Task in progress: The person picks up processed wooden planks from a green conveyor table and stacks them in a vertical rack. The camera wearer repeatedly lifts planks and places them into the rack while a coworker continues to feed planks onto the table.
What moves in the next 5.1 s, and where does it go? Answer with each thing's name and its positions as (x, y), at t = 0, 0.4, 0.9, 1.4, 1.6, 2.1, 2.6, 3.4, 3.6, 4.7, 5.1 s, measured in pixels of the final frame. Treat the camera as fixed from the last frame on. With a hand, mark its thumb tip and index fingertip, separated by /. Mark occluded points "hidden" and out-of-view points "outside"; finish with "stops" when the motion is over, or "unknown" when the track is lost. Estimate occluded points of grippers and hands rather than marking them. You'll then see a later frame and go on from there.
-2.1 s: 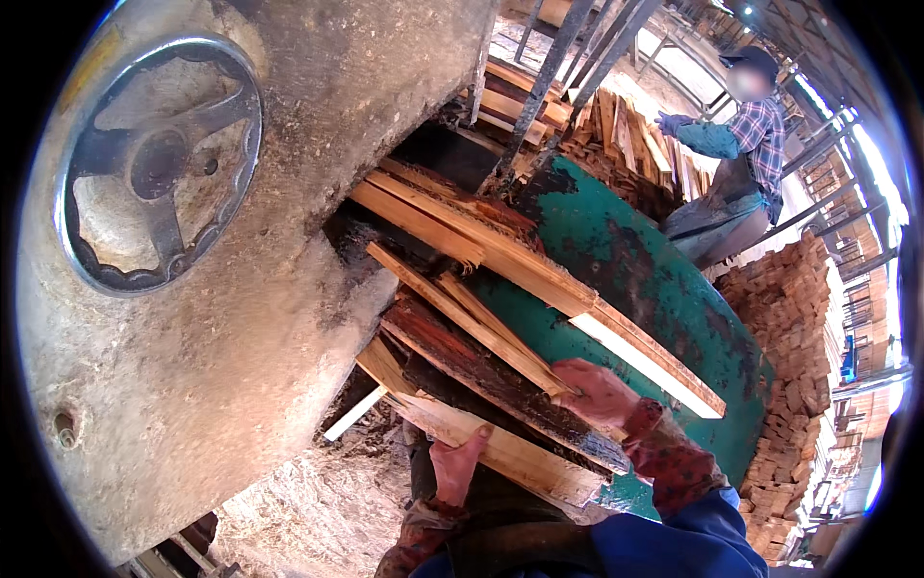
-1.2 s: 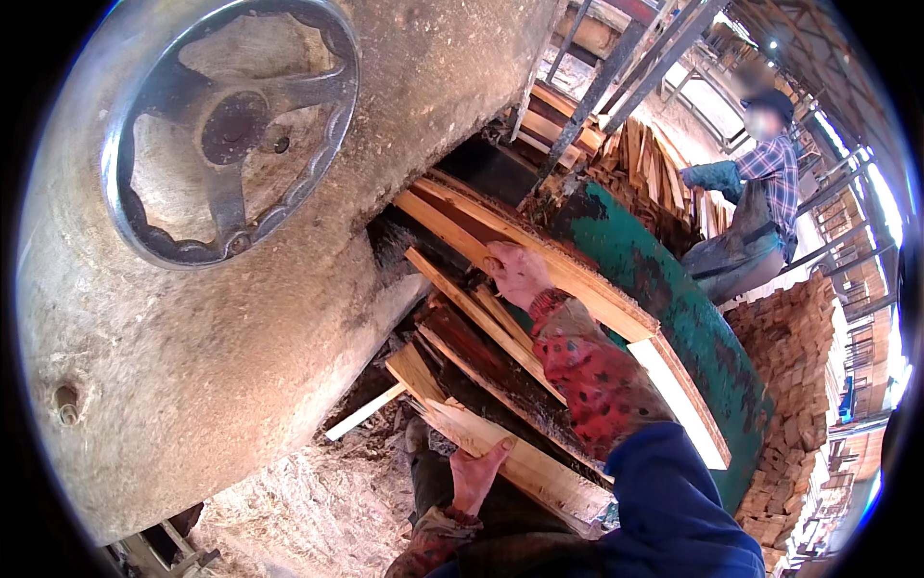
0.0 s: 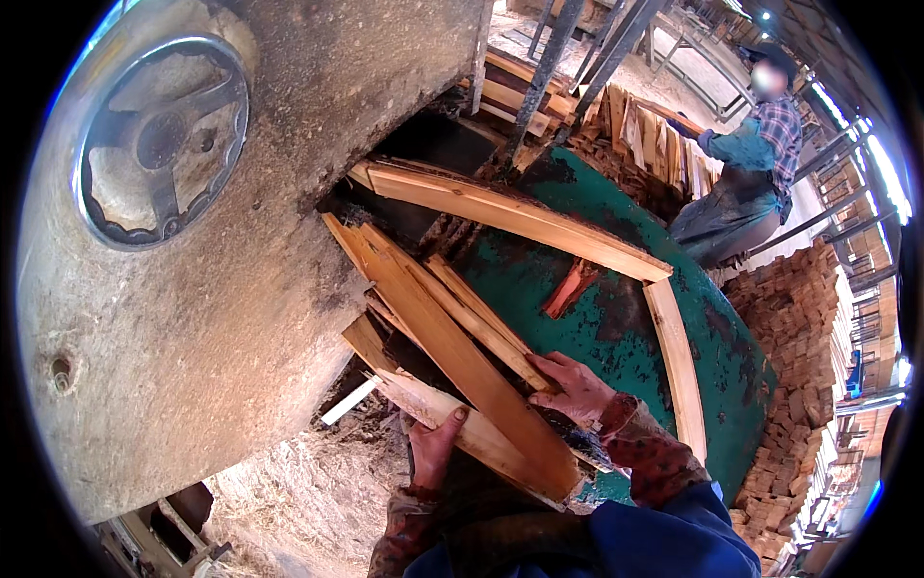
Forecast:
large bundle of rough wood slabs: (455, 379) (453, 380) (454, 377) (474, 391) (480, 392) (482, 390) (477, 386) (480, 379) (474, 382) (478, 386) (486, 379)
wide rough orange slab: hidden (549, 322) (549, 322) (549, 322) (549, 322) (549, 322) (545, 317) (529, 328) (502, 352) (511, 360) (523, 353)
narrow bark-backed strip: hidden hidden hidden (566, 216) (566, 216) (566, 216) (566, 216) (566, 216) (566, 216) (578, 205) (539, 308)
right hand: (535, 398)/(533, 358) (568, 423)/(562, 383) (520, 448)/(511, 406) (563, 479)/(553, 451) (568, 446)/(572, 407) (558, 400)/(565, 366) (588, 372)/(596, 332) (544, 413)/(548, 391) (574, 299)/(576, 286) (611, 310)/(620, 297) (566, 378)/(571, 359)

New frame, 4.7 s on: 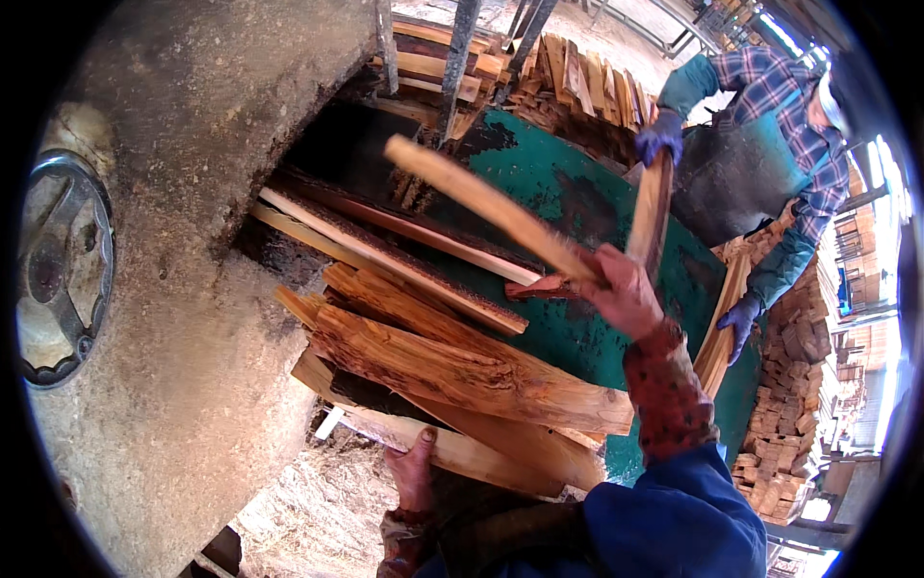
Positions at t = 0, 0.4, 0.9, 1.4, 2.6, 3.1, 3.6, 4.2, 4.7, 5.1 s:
large bundle of rough wood slabs: (450, 390) (455, 385) (460, 389) (452, 386) (436, 449) (454, 485) (562, 496) (628, 550) outside outside
wide rough orange slab: (469, 376) (475, 379) (494, 390) (478, 415) (438, 506) (492, 526) (579, 552) outside outside outside
narrow bark-backed strip: (498, 210) (476, 341) (477, 339) (473, 376) (460, 480) (497, 478) (608, 514) outside outside outside
left hand: (431, 432)/(413, 417) (428, 428)/(410, 417) (420, 422)/(409, 413) (417, 434)/(410, 411) (379, 465)/(399, 444) (395, 503)/(417, 477) (485, 518)/(492, 484) (584, 541)/(581, 526) (636, 574)/(629, 563) outside
right hand: (580, 290)/(589, 273) (541, 371)/(544, 349) (539, 406)/(542, 352) (522, 415)/(522, 365) (475, 499)/(489, 449) (483, 544)/(505, 487) outside/(597, 523) outside outside outside

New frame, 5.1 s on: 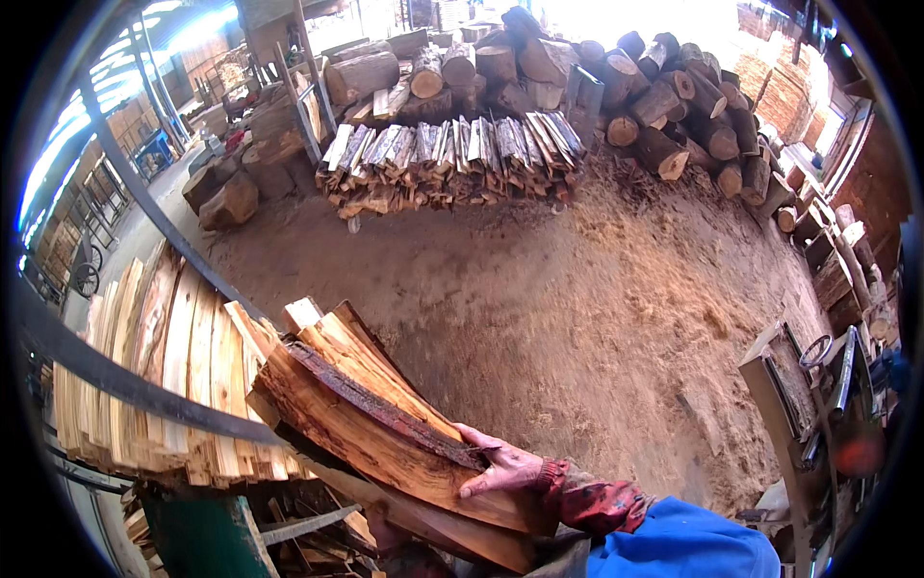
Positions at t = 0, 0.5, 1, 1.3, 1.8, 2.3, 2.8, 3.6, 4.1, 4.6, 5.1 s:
large bundle of rough wood slabs: (383, 431) (396, 280) (452, 185) (468, 151) (500, 120) (525, 119) (539, 116) (555, 126) (551, 129) (552, 126) (558, 121)
wide rough orange slab: (387, 441) (400, 301) (450, 209) (466, 174) (499, 139) (524, 138) (540, 134) (557, 135) (551, 140) (551, 139) (558, 131)
narrow bark-backed strip: (378, 407) (397, 189) (473, 106) (488, 83) (515, 63) (545, 69) (554, 67) (566, 89) (563, 91) (565, 90) (568, 82)
left hand: (376, 505)/(382, 478) (367, 361)/(386, 349) (415, 252)/(431, 253) (434, 204)/(447, 210) (470, 153)/(481, 161) (499, 145)/(506, 155) (517, 134)/(522, 145) (543, 138)/(537, 151) (539, 149)/(535, 153) (540, 141)/(538, 143) (552, 134)/(551, 137)
right hand: (460, 496)/(447, 425) (444, 342)/(453, 295) (487, 222)/(490, 206) (496, 178)/(499, 170) (517, 139)/(530, 144) (542, 134)/(552, 144) (551, 127)/(560, 144) (562, 149)/(577, 147) (562, 163)/(574, 157) (559, 166)/(574, 159) (568, 154)/(581, 150)

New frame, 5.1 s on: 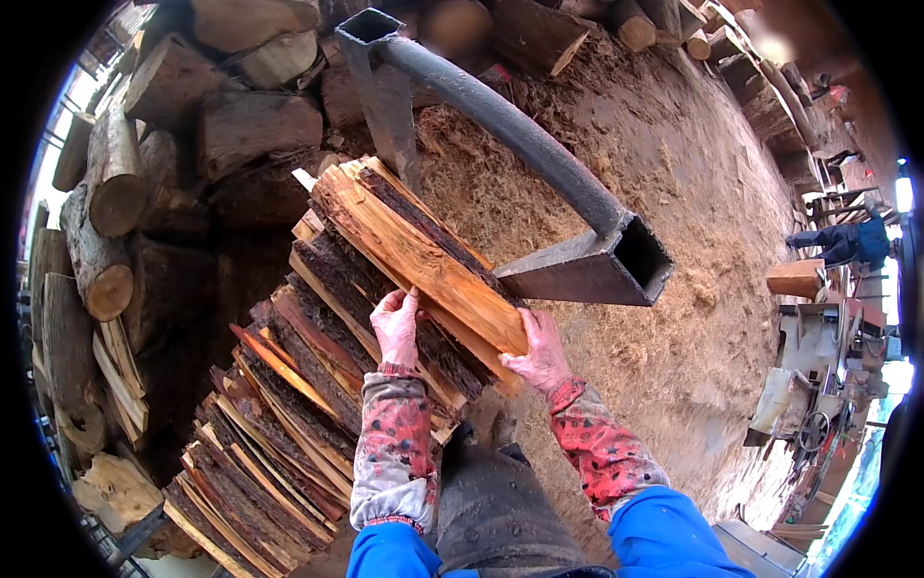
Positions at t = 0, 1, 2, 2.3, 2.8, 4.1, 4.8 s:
large bundle of rough wood slabs: (416, 272) (417, 270) (454, 292) hidden hidden hidden hidden
wide rough orange slab: (419, 260) (436, 240) hidden hidden hidden hidden hidden
left hand: (413, 287)/(415, 291) (412, 301)/(412, 306) (483, 468)/(478, 470) (532, 479)/(524, 483) (571, 453)/(559, 460) (655, 527)/(650, 521) (676, 577)/(674, 576)
right hand: (505, 359)/(521, 311) (506, 330)/(517, 309) (531, 509)/(534, 500) (549, 542)/(545, 541) (547, 551)/(539, 548) outside outside

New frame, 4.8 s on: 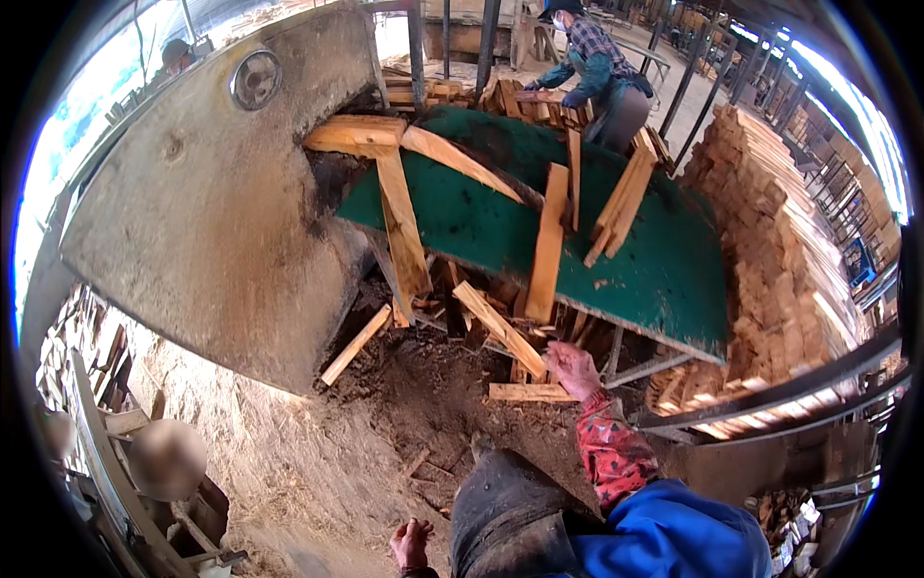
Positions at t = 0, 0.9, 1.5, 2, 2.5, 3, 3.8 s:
broad pale plank: (401, 220) (407, 219) (445, 232) (513, 201) (553, 229) stops
thin pale wooden stick: (393, 282) (395, 309) (394, 238) (390, 241) (385, 249) (366, 234) hidden
narrow bundle of bark-edged slats: (549, 241) (549, 241) (549, 241) (549, 241) (579, 232) (581, 246) (570, 281)
orange flat slab: hidden (506, 80) (506, 80) (506, 80) (506, 80) (506, 80) (456, 198)
left hand: (411, 520)/(416, 523) (405, 297)/(414, 297) (403, 275)/(415, 283) (388, 263)/(397, 269) (383, 269)/(391, 274) (362, 267)/(363, 276) (441, 237)/(430, 204)
right hand: (545, 356)/(547, 349) (408, 279)/(425, 269) (468, 288)/(477, 293) (523, 259)/(533, 265) (585, 232)/(596, 224) (586, 289)/(600, 278) (546, 328)/(558, 319)

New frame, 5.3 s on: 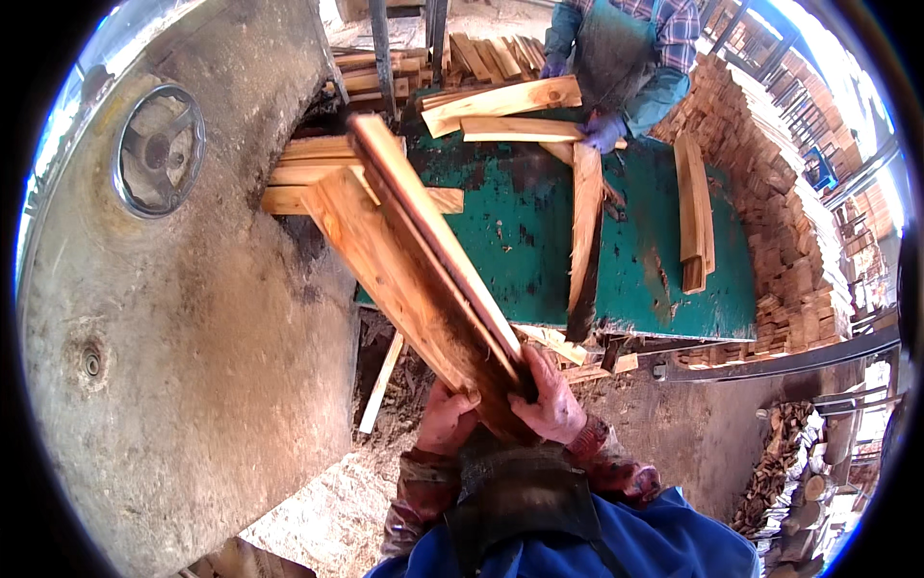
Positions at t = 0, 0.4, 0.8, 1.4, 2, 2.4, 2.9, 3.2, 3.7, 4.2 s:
narrow bundle of bark-edged slats: (440, 260) (432, 309) (441, 311) (444, 328) (438, 333) (432, 338) (433, 337) stops
orange flat slab: (407, 303) (421, 334) (439, 312) (437, 323) (454, 319) (465, 310) (468, 308) (454, 316) (426, 330) (422, 332)
tapered plank with dark bark: (585, 238) (585, 238) (585, 238) (600, 292) (602, 303) (621, 308) (630, 269) (619, 260) (610, 289) (612, 275)
short wood offcut: (566, 156) (566, 156) (566, 156) (566, 156) (566, 156) (566, 156) (682, 203) (665, 214) (617, 227) (558, 182)
left hand: (476, 395)/(472, 354) (473, 370)/(482, 352) (486, 322)/(483, 315) (488, 339)/(477, 333) (476, 342)/(474, 334) (472, 348)/(468, 339) (472, 344)/(469, 336) (475, 348)/(469, 338) (483, 349)/(476, 342) (479, 357)/(473, 346)
right hand: (515, 399)/(526, 346) (512, 395)/(511, 345) (520, 363)/(511, 316) (591, 289)/(629, 254) (632, 309)/(611, 275) (650, 315)/(640, 282) (631, 310)/(657, 291) (624, 291)/(657, 268) (618, 319)/(645, 290) (630, 314)/(653, 291)

